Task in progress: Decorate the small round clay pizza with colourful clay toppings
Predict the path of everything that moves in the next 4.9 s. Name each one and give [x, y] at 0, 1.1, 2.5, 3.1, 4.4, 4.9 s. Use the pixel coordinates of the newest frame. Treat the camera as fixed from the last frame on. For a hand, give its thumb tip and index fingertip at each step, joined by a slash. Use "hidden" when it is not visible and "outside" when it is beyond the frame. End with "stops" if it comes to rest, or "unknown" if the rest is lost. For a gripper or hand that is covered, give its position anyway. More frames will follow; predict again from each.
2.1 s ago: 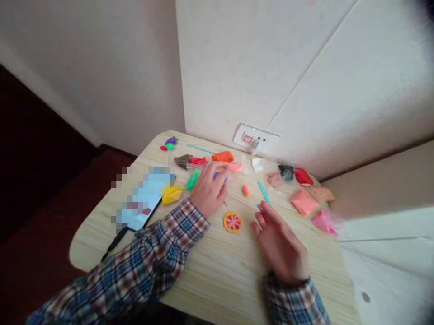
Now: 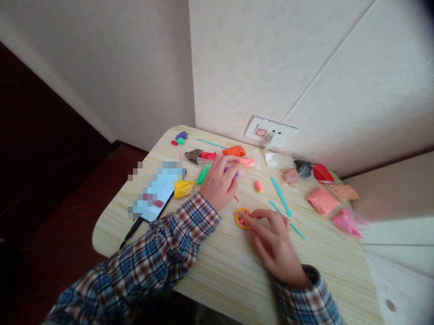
round yellow, red and pink clay pizza: [243, 218] [244, 217] [267, 209] [270, 216] [264, 224] [259, 224]
left hand: [234, 178]/[246, 167] [235, 177]/[247, 167] [263, 207]/[254, 210] [268, 212]/[257, 214] [267, 227]/[254, 219] [262, 225]/[249, 216]
right hand: [255, 234]/[240, 215] [255, 233]/[238, 217] [267, 221]/[282, 200] [276, 219]/[269, 228] [267, 218]/[257, 229] [262, 223]/[248, 228]

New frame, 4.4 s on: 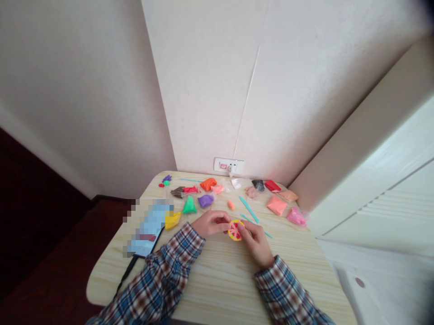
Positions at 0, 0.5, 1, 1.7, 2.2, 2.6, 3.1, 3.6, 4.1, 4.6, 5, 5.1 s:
round yellow, red and pink clay pizza: [235, 230] [233, 232] [230, 233] [226, 221] [228, 221] [228, 215] [228, 217] [229, 218] [228, 222] [228, 225] [227, 228] [227, 228]
left hand: [235, 230]/[230, 231] [233, 231]/[227, 230] [231, 231]/[227, 229] [229, 222]/[224, 219] [233, 218]/[228, 216] [231, 213]/[229, 213] [232, 215]/[227, 217] [233, 215]/[227, 219] [233, 222]/[227, 226] [230, 218]/[221, 225] stops
right hand: [236, 226]/[235, 239] [234, 230]/[228, 240] [229, 233]/[227, 240] [227, 219]/[223, 230] [231, 218]/[224, 223] [231, 215]/[227, 227] [232, 216]/[228, 226] [234, 217]/[227, 224] [232, 218]/[228, 229] [231, 221]/[228, 233] [229, 222]/[224, 234] [229, 221]/[224, 234]

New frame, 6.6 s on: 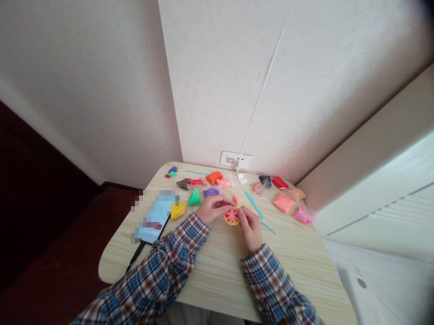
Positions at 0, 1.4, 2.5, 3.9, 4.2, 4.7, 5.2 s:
round yellow, red and pink clay pizza: [233, 216] [229, 224] [226, 232] stops
teal plastic clay knife: [254, 205] [255, 202] [245, 212] [242, 231] stops
left hand: [235, 209]/[235, 207] [233, 225]/[233, 218] [225, 247]/[229, 228] [226, 246]/[234, 233] stops
right hand: [237, 209]/[236, 221] [264, 210]/[263, 208] [256, 218]/[255, 218] [244, 233]/[242, 234] [243, 235]/[241, 238] stops

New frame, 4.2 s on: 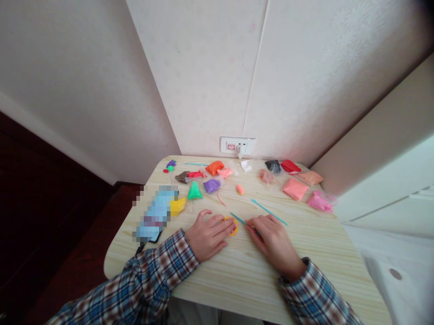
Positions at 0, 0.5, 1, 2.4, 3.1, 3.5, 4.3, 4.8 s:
teal plastic clay knife: [245, 225] [244, 225] [245, 226] [242, 228] [251, 223] [249, 223] [244, 227] [252, 220]
left hand: [228, 242]/[237, 226] [228, 241]/[236, 226] [229, 241]/[237, 228] [231, 240]/[239, 227] [230, 232]/[234, 213] [229, 229]/[233, 209] [233, 230]/[240, 227] [233, 233]/[235, 212]

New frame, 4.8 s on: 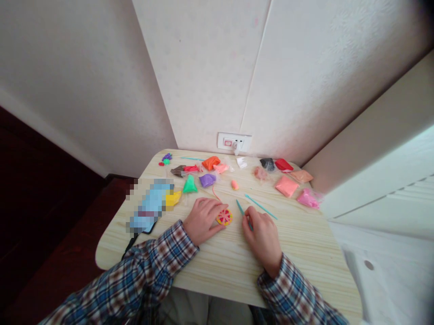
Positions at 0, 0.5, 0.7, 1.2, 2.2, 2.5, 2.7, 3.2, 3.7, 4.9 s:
teal plastic clay knife: [245, 215] [241, 219] [240, 219] [237, 221] [234, 219] [232, 220] [240, 215] [241, 214] [240, 212] [233, 218]
left hand: [226, 227]/[228, 208] [220, 224]/[225, 201] [225, 227]/[227, 203] [224, 225]/[229, 218] [221, 220]/[229, 216] [220, 222]/[230, 217] [226, 228]/[224, 202] [223, 222]/[225, 199] [218, 221]/[224, 198] [225, 225]/[228, 215]
right hand: [244, 218]/[242, 222] [242, 220]/[241, 224] [240, 221]/[239, 226] [238, 222]/[238, 228] [236, 220]/[235, 225] [234, 220]/[233, 224] [241, 216]/[240, 220] [241, 215]/[241, 219] [241, 215]/[239, 216] [236, 220]/[234, 224]

